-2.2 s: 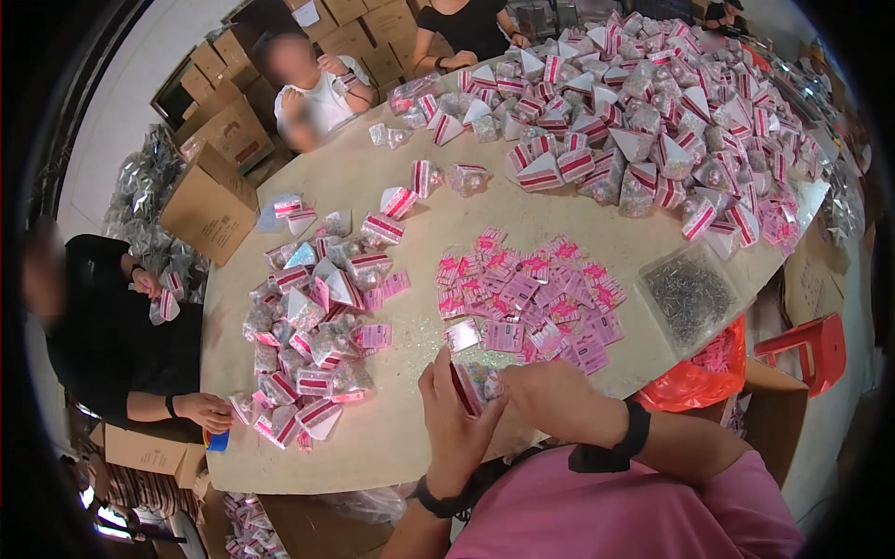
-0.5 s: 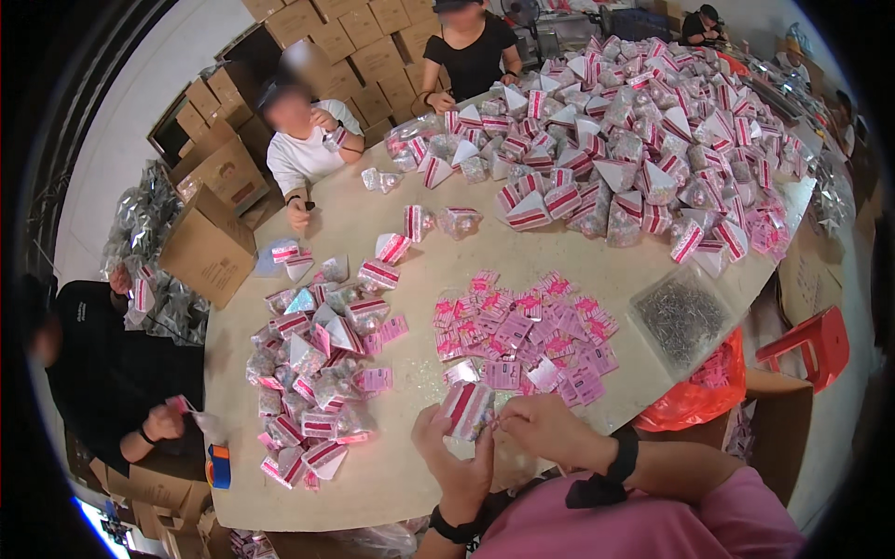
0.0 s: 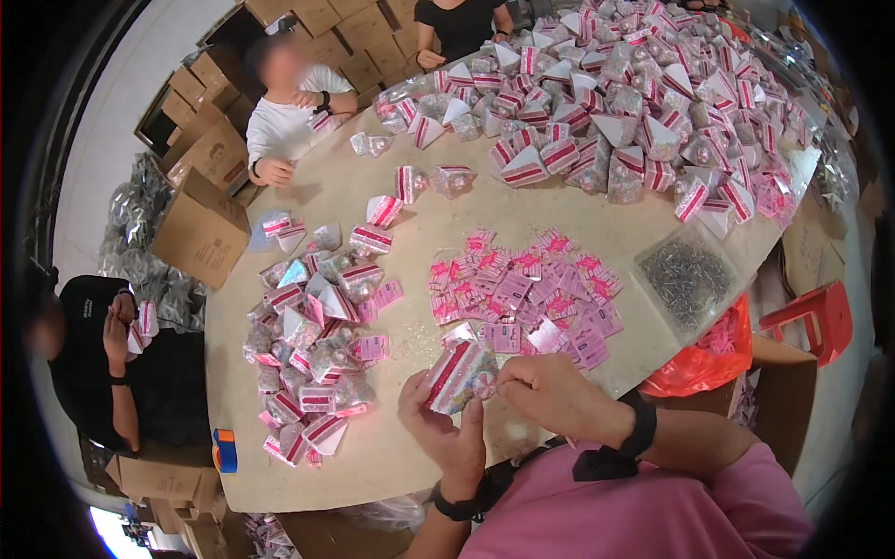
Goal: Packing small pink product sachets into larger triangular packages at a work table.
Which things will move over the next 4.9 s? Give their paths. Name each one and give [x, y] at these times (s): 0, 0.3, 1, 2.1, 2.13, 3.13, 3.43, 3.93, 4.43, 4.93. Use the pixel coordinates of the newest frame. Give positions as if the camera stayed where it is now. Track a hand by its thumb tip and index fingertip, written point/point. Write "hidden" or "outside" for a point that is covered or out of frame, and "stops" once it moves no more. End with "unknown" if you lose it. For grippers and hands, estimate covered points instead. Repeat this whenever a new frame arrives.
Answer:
triangular cake-slice package with pink stripes: [460, 377] [460, 376] [460, 379] [474, 387] [475, 386] [479, 391] [482, 390] [491, 393] stops
left hand: [482, 402]/[424, 385] [487, 398]/[428, 385] [485, 396]/[442, 394] [489, 393]/[450, 360] [493, 396]/[452, 360] [508, 406]/[453, 367] [510, 406]/[454, 366] [515, 408]/[470, 364] [514, 413]/[448, 373] [519, 411]/[461, 368]
right hand: [507, 384]/[504, 385] [504, 389]/[510, 388] [505, 388]/[515, 389] [507, 400]/[513, 400] [508, 397]/[515, 397] [517, 393]/[522, 391] [520, 392]/[523, 389] [526, 395]/[527, 394] stops

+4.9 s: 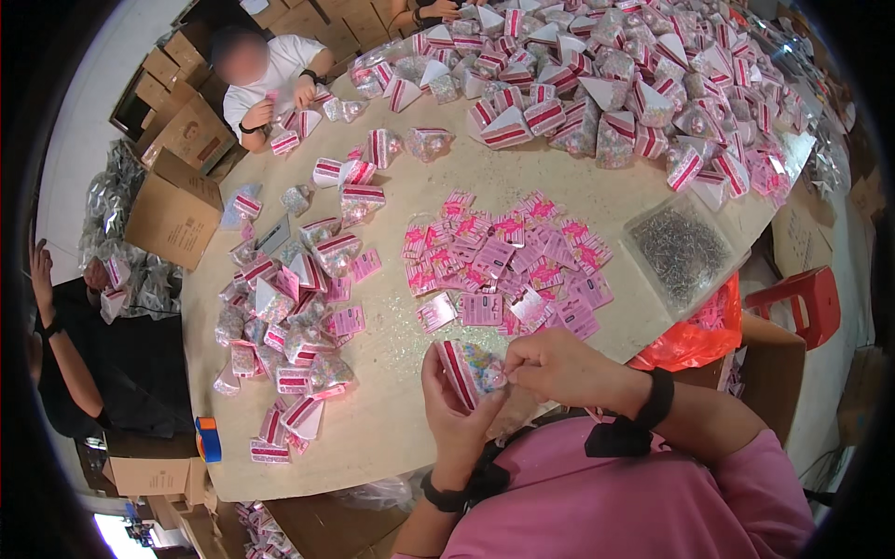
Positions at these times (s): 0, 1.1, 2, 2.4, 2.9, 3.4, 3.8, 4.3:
small pink tag card: hidden [563, 410] [566, 406] [579, 402] [591, 392] [592, 393] hidden hidden
left hand: [503, 391]/[439, 344] [495, 390]/[447, 343] [502, 394]/[455, 341] [504, 394]/[457, 340] [505, 394]/[443, 345] [502, 395]/[439, 345] [503, 394]/[438, 348] [502, 392]/[447, 345]
right hand: [514, 374]/[513, 375] [504, 375]/[499, 378] [513, 401]/[505, 404] [508, 385]/[506, 394] [516, 380]/[506, 391] [521, 392]/[509, 399] [523, 384]/[518, 385] [523, 368]/[507, 365]

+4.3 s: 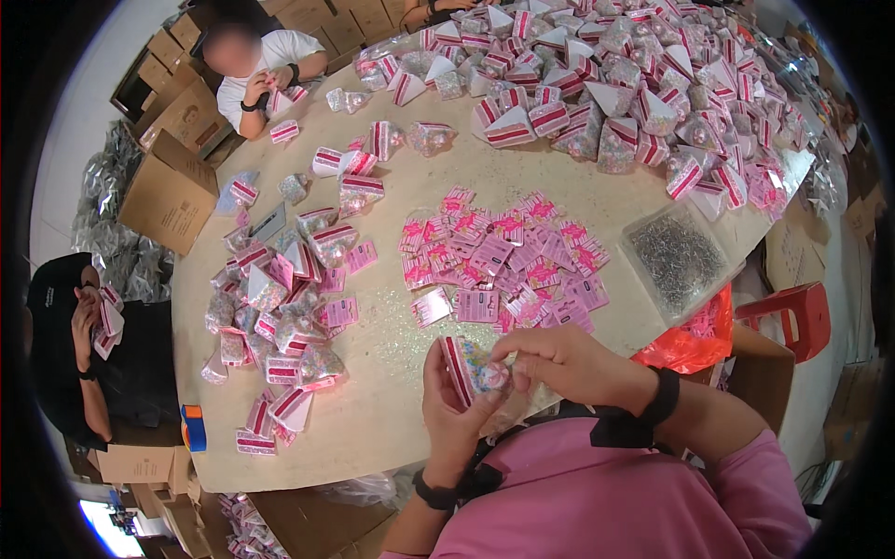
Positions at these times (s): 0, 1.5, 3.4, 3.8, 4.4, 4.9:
triangular cake-slice package with pink stripes: [474, 370] [482, 370] [480, 367] [446, 366] [448, 374] [433, 369]
left hand: [498, 390]/[442, 341] [518, 413]/[513, 405] [485, 375]/[464, 341] [413, 376]/[452, 346] [431, 393]/[448, 340] [442, 395]/[422, 336]
right hand: [521, 366]/[504, 362] [519, 401]/[519, 406] [522, 374]/[516, 367] [513, 375]/[508, 365] [510, 386]/[508, 377] [495, 401]/[495, 384]

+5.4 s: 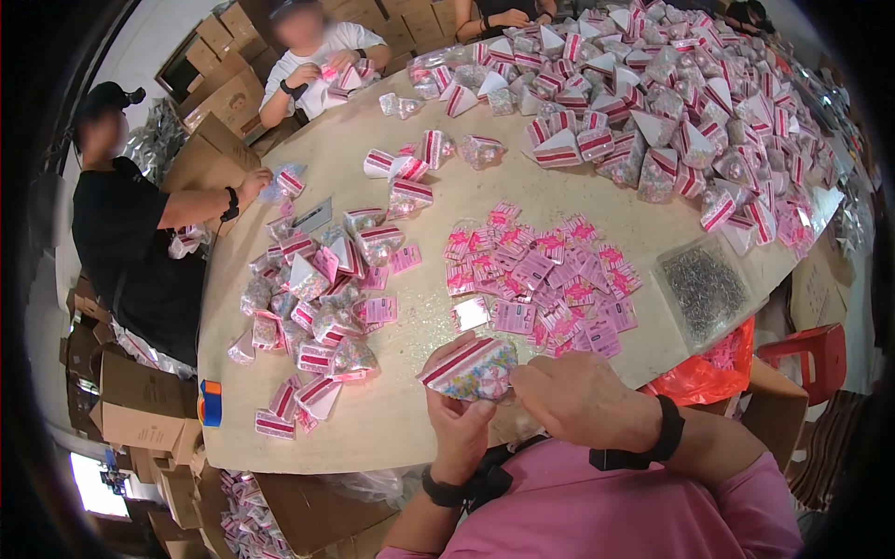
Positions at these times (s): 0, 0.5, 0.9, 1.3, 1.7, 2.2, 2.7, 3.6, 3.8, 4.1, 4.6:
triangular cake-slice package with pink stripes: [473, 370] [469, 370] [475, 370] [480, 368] [481, 366] [325, 333] [331, 318] hidden hidden hidden hidden
left hand: [496, 396]/[459, 339] [509, 398]/[445, 345] [514, 394]/[450, 350] [518, 395]/[458, 348] [518, 388]/[464, 343] [341, 338]/[342, 325] [388, 361]/[366, 341] [524, 384]/[523, 357] [527, 382]/[524, 355] [537, 376]/[536, 351] [593, 357]/[594, 350]
right hand: [530, 404]/[527, 387] [534, 403]/[530, 383] [534, 390]/[531, 377] [528, 381]/[530, 369] [525, 372]/[527, 368] [547, 357]/[544, 359] [699, 293]/[697, 297] [698, 295]/[700, 297] [708, 284]/[706, 288] [718, 279]/[714, 279] [612, 337]/[610, 332]

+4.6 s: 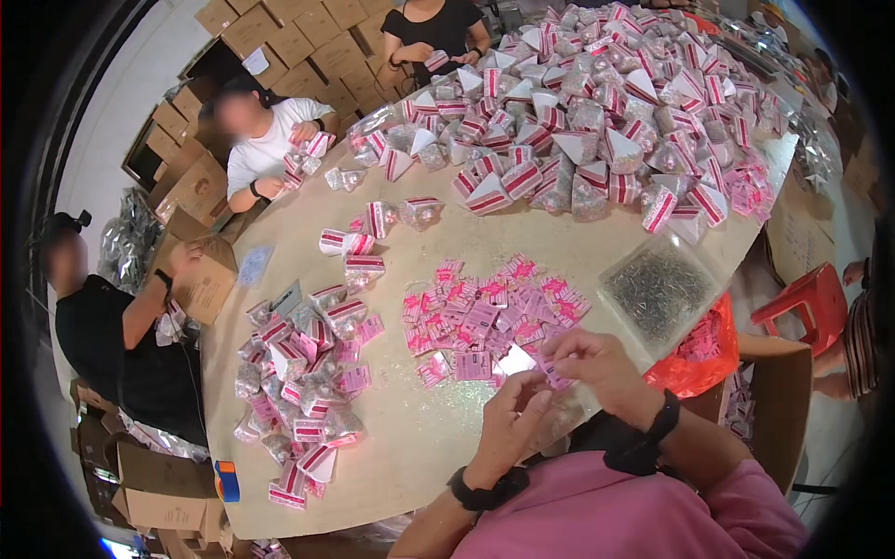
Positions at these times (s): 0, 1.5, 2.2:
pile of pink tag cards: [492, 319] [495, 325] [521, 294]
left hand: [542, 390]/[545, 383] [473, 378]/[424, 331] [560, 395]/[558, 358]
right hand: [557, 369]/[555, 365] [585, 378]/[583, 375] [606, 367]/[607, 365]

